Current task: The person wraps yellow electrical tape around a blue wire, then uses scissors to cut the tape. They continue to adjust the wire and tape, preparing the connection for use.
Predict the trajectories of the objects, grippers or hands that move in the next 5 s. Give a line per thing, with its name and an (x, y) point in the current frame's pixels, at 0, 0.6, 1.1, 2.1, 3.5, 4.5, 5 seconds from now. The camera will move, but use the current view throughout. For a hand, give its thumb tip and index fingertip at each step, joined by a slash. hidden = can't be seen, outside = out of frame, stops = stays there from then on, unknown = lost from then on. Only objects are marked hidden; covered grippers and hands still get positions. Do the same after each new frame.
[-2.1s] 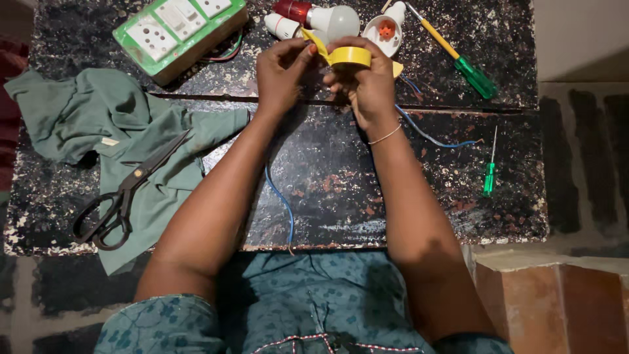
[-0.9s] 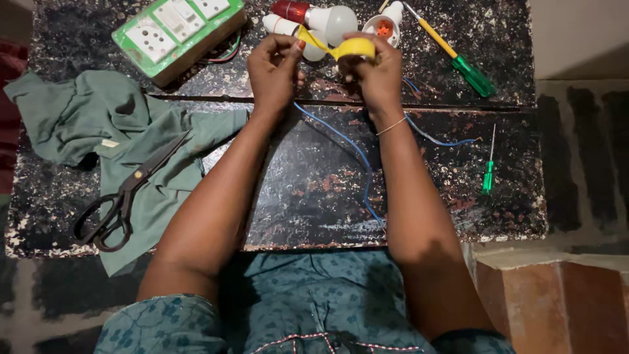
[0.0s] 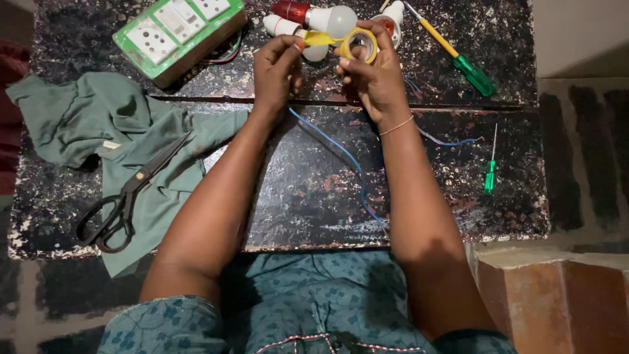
yellow electrical tape roll: (359, 47) (360, 53) (367, 49) (364, 58) (349, 62) (327, 77) (327, 84)
blue wire: (346, 152) (352, 142) (353, 141) (345, 142) (336, 159) (343, 150) (341, 156)
left hand: (299, 45)/(305, 47) (297, 39)/(295, 49) (299, 42)/(304, 44) (305, 51)/(299, 32) (320, 54)/(319, 44) (299, 43)/(292, 25) (309, 57)/(291, 6)
right hand: (343, 61)/(359, 25) (339, 74)/(354, 40) (361, 66)/(366, 36) (340, 64)/(354, 40) (342, 73)/(345, 63) (327, 75)/(327, 45) (339, 90)/(318, 67)

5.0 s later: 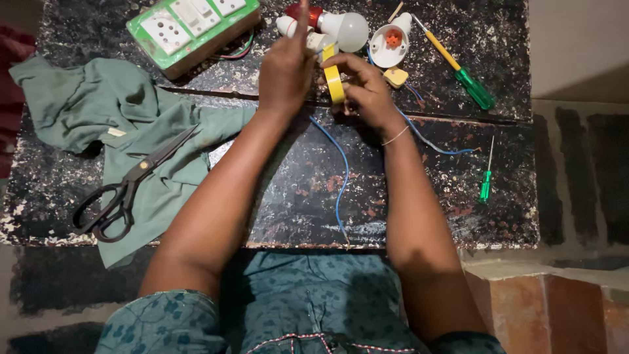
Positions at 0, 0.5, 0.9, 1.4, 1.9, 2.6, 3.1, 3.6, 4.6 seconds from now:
yellow electrical tape roll: (334, 83) (354, 64) (369, 65) (373, 69) (344, 72) (347, 71) (349, 63) (362, 54) (354, 89)
blue wire: (343, 155) (336, 165) (331, 176) (337, 173) (347, 160) (355, 155) (358, 153) (339, 166) (305, 168)
left hand: (316, 54)/(305, 1) (334, 81)/(337, 23) (352, 97)/(358, 33) (361, 95)/(356, 33) (337, 60)/(323, 17) (324, 52)/(317, 18) (320, 56)/(322, 50) (334, 83)/(340, 72) (343, 78)/(349, 60)
right hand: (346, 89)/(326, 65) (350, 78)/(344, 61) (370, 49)/(379, 75) (388, 38)/(360, 51) (354, 80)/(344, 56) (347, 74)/(339, 63) (344, 71)/(345, 54) (364, 52)/(372, 59) (372, 73)/(354, 59)

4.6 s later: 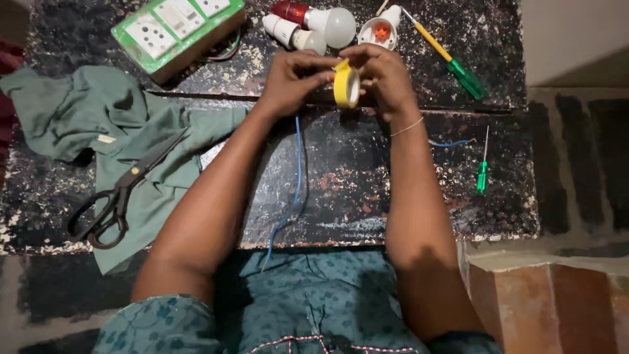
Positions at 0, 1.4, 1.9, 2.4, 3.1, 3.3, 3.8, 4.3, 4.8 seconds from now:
yellow electrical tape roll: (346, 88) (331, 57) (326, 57) (325, 58) (335, 49) (340, 51) (348, 50) stops
blue wire: (300, 169) (344, 159) (342, 160) (302, 168) (309, 162) (311, 163) (304, 164) (330, 156) (331, 155)
left hand: (333, 76)/(339, 59) (315, 46)/(309, 45) (310, 49)/(305, 46) (302, 43)/(299, 39) (306, 42)/(313, 40) (309, 44)/(319, 31) (314, 46)/(325, 58) (313, 47)/(315, 27) (301, 62)/(318, 33)
right hand: (363, 70)/(344, 56) (321, 62)/(328, 33) (314, 70)/(324, 34) (314, 67)/(322, 39) (332, 58)/(343, 43) (333, 53)/(346, 46) (336, 51)/(351, 46) (328, 56)/(348, 49) (332, 49)/(352, 41)

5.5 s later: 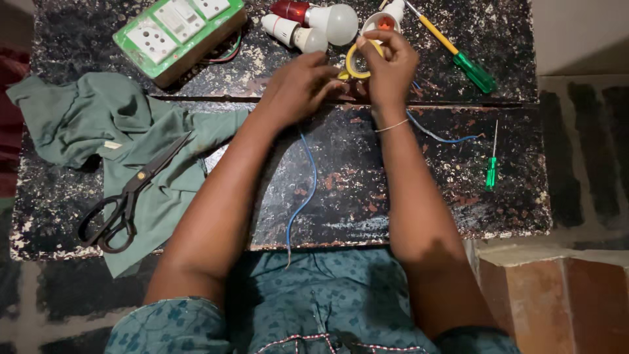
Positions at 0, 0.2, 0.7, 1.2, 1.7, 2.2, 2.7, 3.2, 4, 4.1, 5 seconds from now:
yellow electrical tape roll: (364, 59) (354, 56) (337, 57) (344, 49) (340, 58) (333, 52) (342, 49) (344, 46) (355, 54) (356, 55) (364, 49)
blue wire: (314, 172) (307, 172) (300, 165) (294, 170) (321, 161) (340, 155) (334, 157) (318, 168) (311, 177) (309, 178) (315, 175)
left hand: (336, 85)/(335, 73) (328, 78)/(327, 73) (314, 57)/(316, 71) (329, 79)/(333, 71) (318, 54)/(313, 49) (307, 48)/(306, 42) (311, 64)/(317, 53) (316, 72)/(329, 56) (342, 86)/(340, 83) (344, 88)/(343, 87) (346, 89)/(346, 93)
right hand: (360, 37)/(364, 34) (373, 40)/(361, 40) (333, 72)/(335, 38) (346, 64)/(340, 33) (331, 78)/(335, 40) (333, 62)/(326, 64) (348, 45)/(359, 18) (344, 66)/(350, 20) (367, 49)/(357, 30) (367, 46)/(359, 28) (375, 36)/(367, 19)

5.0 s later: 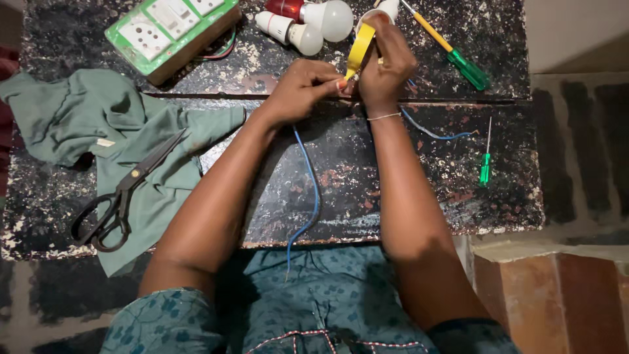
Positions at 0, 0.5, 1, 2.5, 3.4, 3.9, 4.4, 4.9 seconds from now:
yellow electrical tape roll: (362, 45) (374, 43) (375, 39) (334, 53) (328, 53) (328, 56) (343, 51) (345, 41)
blue wire: (313, 172) (311, 170) (305, 170) (336, 160) (340, 151) (339, 153) (307, 172) (295, 170)
left hand: (344, 86)/(343, 89) (339, 80)/(341, 80) (330, 75)/(334, 75) (310, 49)/(310, 41) (299, 45)/(300, 32) (306, 66)/(314, 53) (329, 86)/(339, 72) (334, 76)/(344, 70)
right hand: (373, 32)/(365, 14) (376, 38)/(371, 24) (376, 32)/(377, 18) (350, 58)/(336, 29) (329, 74)/(339, 66) (323, 67)/(338, 55) (392, 30)/(344, 39) (334, 66)/(336, 30)

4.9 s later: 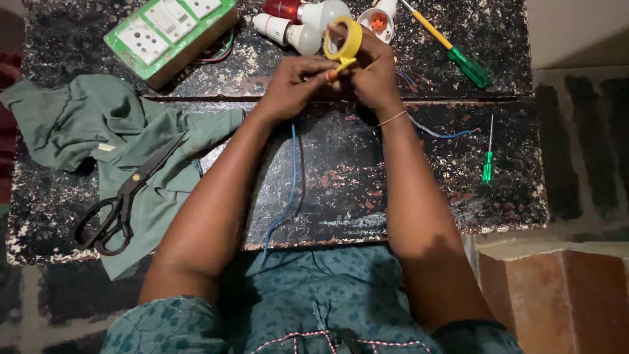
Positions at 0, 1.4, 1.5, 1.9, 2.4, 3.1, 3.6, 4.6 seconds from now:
yellow electrical tape roll: (342, 39) (345, 24) (340, 25) (332, 43) (330, 47) (331, 49) (337, 47) (334, 55)
blue wire: (294, 169) (260, 196) (263, 209) (313, 89) (311, 100) (250, 222) (302, 119) (248, 229)
left hand: (332, 74)/(342, 68) (320, 55)/(324, 43) (322, 57)/(328, 46) (314, 50)/(318, 40) (310, 49)/(317, 50) (316, 54)/(314, 49) (319, 65)/(326, 51) (313, 56)/(308, 48)
right hand: (332, 64)/(333, 28) (358, 50)/(350, 31) (355, 54)/(346, 33) (333, 55)/(347, 42) (325, 62)/(335, 38) (327, 62)/(338, 49) (334, 61)/(339, 38) (324, 63)/(336, 45)

